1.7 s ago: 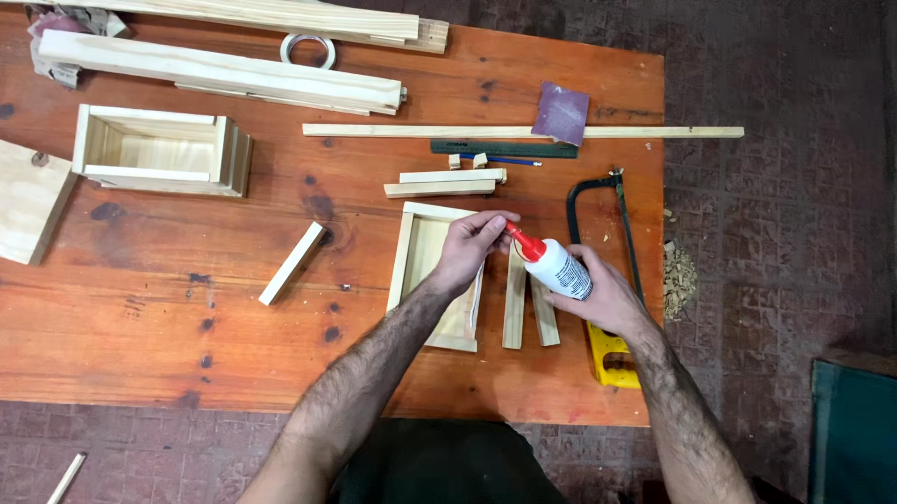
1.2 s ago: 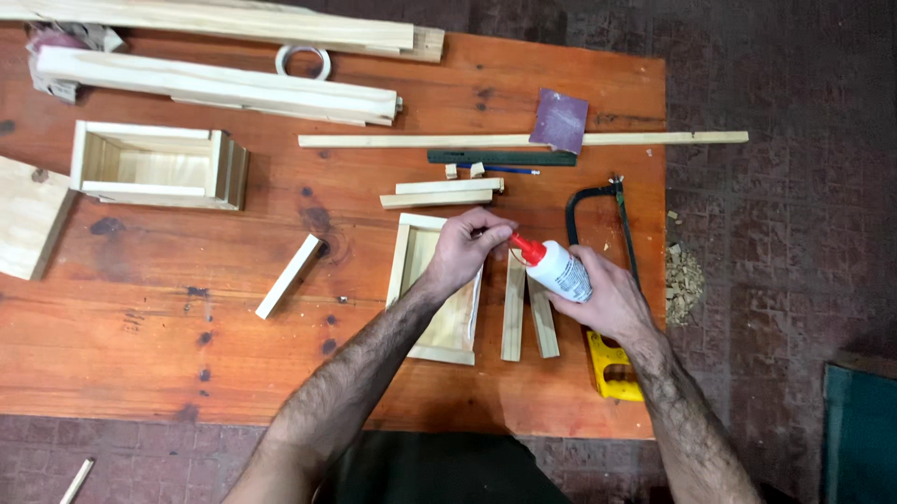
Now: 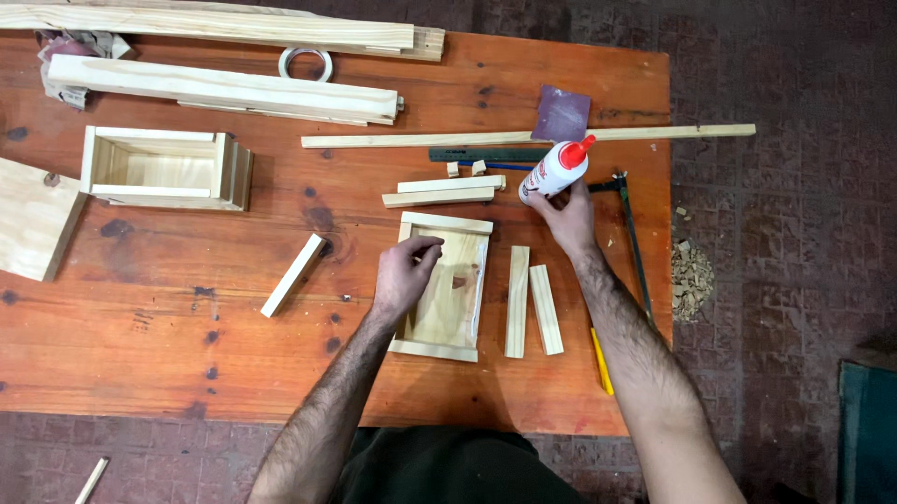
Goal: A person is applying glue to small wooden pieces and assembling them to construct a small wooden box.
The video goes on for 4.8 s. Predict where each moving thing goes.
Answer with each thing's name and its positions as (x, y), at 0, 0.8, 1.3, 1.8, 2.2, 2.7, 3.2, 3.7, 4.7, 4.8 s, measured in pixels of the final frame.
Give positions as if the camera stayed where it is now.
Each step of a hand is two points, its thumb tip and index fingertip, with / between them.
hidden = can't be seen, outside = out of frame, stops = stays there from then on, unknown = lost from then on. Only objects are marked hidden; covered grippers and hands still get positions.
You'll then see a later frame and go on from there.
short pale wooden strip: (517, 301) (517, 301) (500, 299) (503, 300) (485, 291) stops
left hand: (438, 249)/(442, 240) (423, 284)/(428, 276) (409, 291)/(415, 282) (394, 279)/(390, 261) (402, 275)/(384, 253) (403, 281)/(387, 259) (453, 321)/(456, 310) (473, 312)/(471, 303) (477, 284)/(473, 276) (478, 286)/(475, 279)
right hand: (525, 195)/(564, 167) (510, 307)/(531, 304) (493, 308)/(526, 299) (499, 296)/(518, 290) (479, 289)/(497, 283) (470, 288)/(489, 284) (466, 287)/(486, 289) (465, 290)/(478, 291) (483, 289)/(482, 286) (481, 289)/(482, 286)

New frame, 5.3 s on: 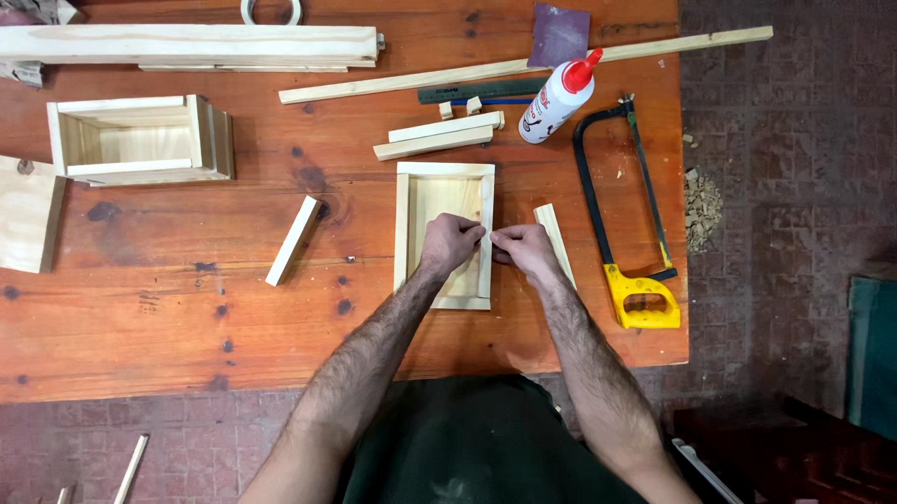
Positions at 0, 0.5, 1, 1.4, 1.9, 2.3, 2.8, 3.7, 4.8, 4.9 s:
left hand: (483, 231)/(481, 225) (485, 228)/(482, 222) (483, 259)/(475, 248) (478, 268)/(475, 256) (479, 267)/(475, 256) (471, 214)/(471, 213) (481, 195)/(482, 193) (484, 194)/(483, 194) (352, 205)/(351, 206) (345, 216)/(347, 220)
right hand: (490, 233)/(490, 232) (490, 232)/(490, 232) (489, 259)/(497, 252) (485, 267)/(494, 257) (486, 268)/(494, 257) (504, 206)/(502, 204) (490, 185)/(493, 185) (490, 184)/(492, 184) (535, 198)/(543, 184) (537, 209)/(544, 197)

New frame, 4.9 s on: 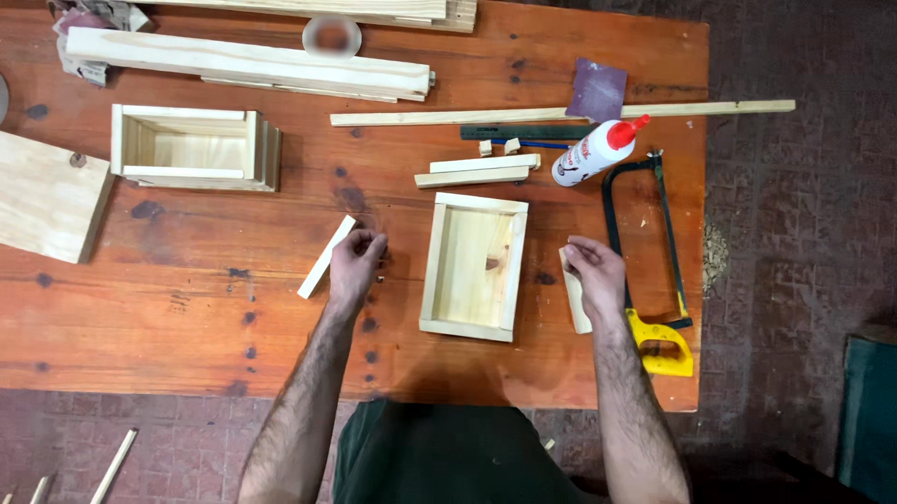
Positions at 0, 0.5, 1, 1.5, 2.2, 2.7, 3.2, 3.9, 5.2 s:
small wooden cube: (485, 147) (485, 147) (485, 147) (485, 147) (485, 147) (485, 147) (485, 147) (485, 147) (457, 182)
left hand: (384, 238)/(385, 242) (418, 308)/(407, 294) (430, 323)/(421, 306) (431, 325)/(421, 305) (427, 208)/(424, 205) (438, 195)/(434, 197) (440, 196)/(435, 199) (440, 203)/(431, 208) (454, 192)/(462, 175)
right hand: (566, 248)/(573, 237) (558, 300)/(561, 295) (504, 329)/(518, 316) (506, 327)/(519, 318) (543, 253)/(540, 254) (520, 200)/(526, 202) (521, 199)/(525, 204) (518, 204)/(521, 212) (502, 188)/(502, 174)

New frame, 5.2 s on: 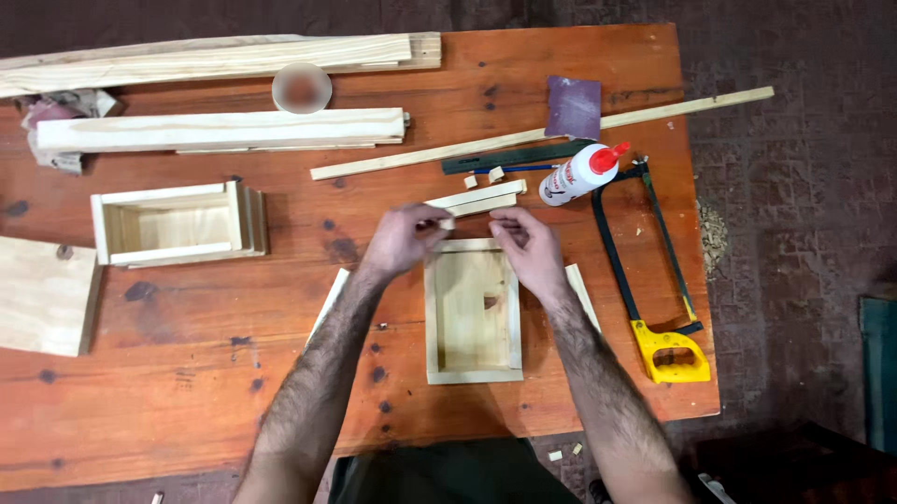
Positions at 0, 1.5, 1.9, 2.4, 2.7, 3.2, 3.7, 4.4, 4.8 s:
small wooden cube: (447, 224) (430, 247) stops
small wooden cube: (496, 174) (496, 174) (496, 174) (496, 174) (496, 174) (502, 174) (509, 174) (514, 231) (511, 237)
left hand: (446, 235)/(451, 217) (429, 258)/(430, 241) (429, 258)/(431, 240) (432, 238)/(425, 217) (474, 182)/(472, 169) (498, 173)/(498, 170) (511, 178)/(511, 167) (512, 237)/(515, 222) (508, 239)/(508, 234)
right hand: (494, 227)/(491, 212) (436, 247)/(434, 235) (485, 236)/(482, 225) (545, 240)/(544, 229) (557, 248)/(555, 238) (567, 241)/(560, 232) (570, 236)/(564, 227) (521, 229)/(518, 219) (517, 234)/(514, 224)

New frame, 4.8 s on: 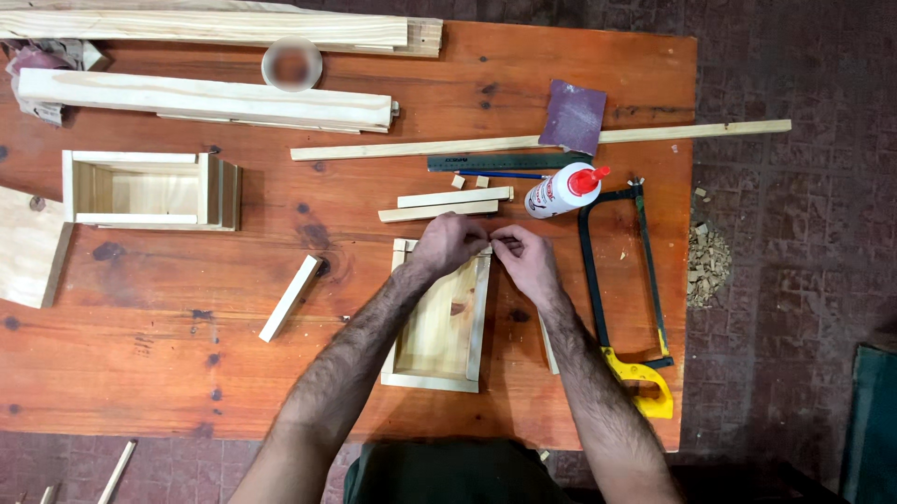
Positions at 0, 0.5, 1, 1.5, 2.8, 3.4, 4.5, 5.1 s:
small wooden cube: (482, 182) (482, 182) (482, 182) (482, 182) (482, 182) (482, 182) (482, 182) (487, 232)
left hand: (486, 246)/(487, 241) (486, 250)/(487, 244) (487, 250)/(488, 244) (429, 224)/(430, 219) (404, 242)/(405, 236) (403, 242)/(404, 234) (458, 179)/(455, 173) (459, 181)/(456, 171)
right hand: (493, 243)/(491, 233) (492, 250)/(491, 239) (492, 249)/(492, 239) (496, 246)/(495, 238) (486, 246)/(487, 237) (486, 248)/(487, 236) (514, 247)/(515, 237) (487, 178)/(490, 177)

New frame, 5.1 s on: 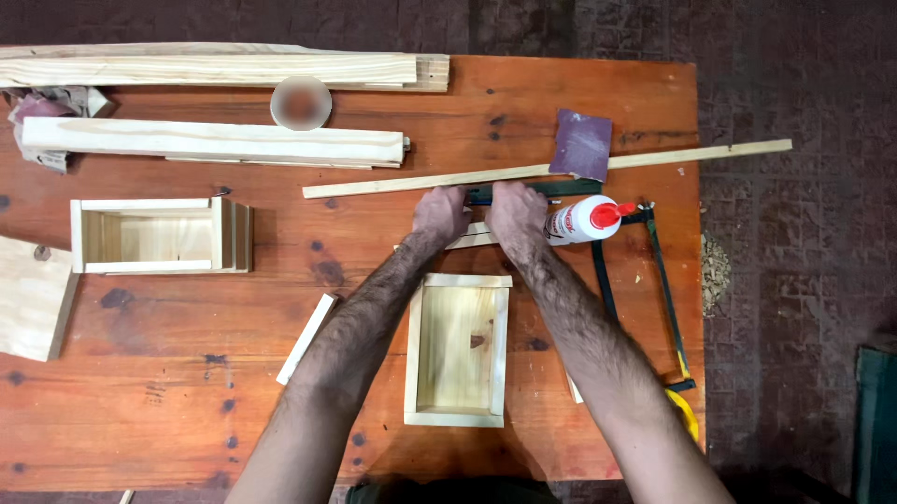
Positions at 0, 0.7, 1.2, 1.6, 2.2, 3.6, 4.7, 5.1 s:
small wooden cube: (464, 210) (393, 330) (402, 411) (408, 416) (409, 421) (410, 417) stops
small wooden cube: (501, 266) (512, 326) (510, 404) (499, 413) (496, 415) (498, 416) stops
left hand: (469, 212)/(465, 202) (401, 330)/(399, 317) (408, 411)/(399, 396) (415, 415)/(404, 406) (415, 418)/(405, 409) (413, 411)/(404, 414) stops
right hand: (496, 207)/(499, 206) (512, 332)/(517, 313) (510, 413)/(515, 398) (497, 418)/(507, 404) (494, 419)/(505, 410) (496, 421)/(505, 414) (500, 421)/(501, 417) (497, 429)/(501, 427)

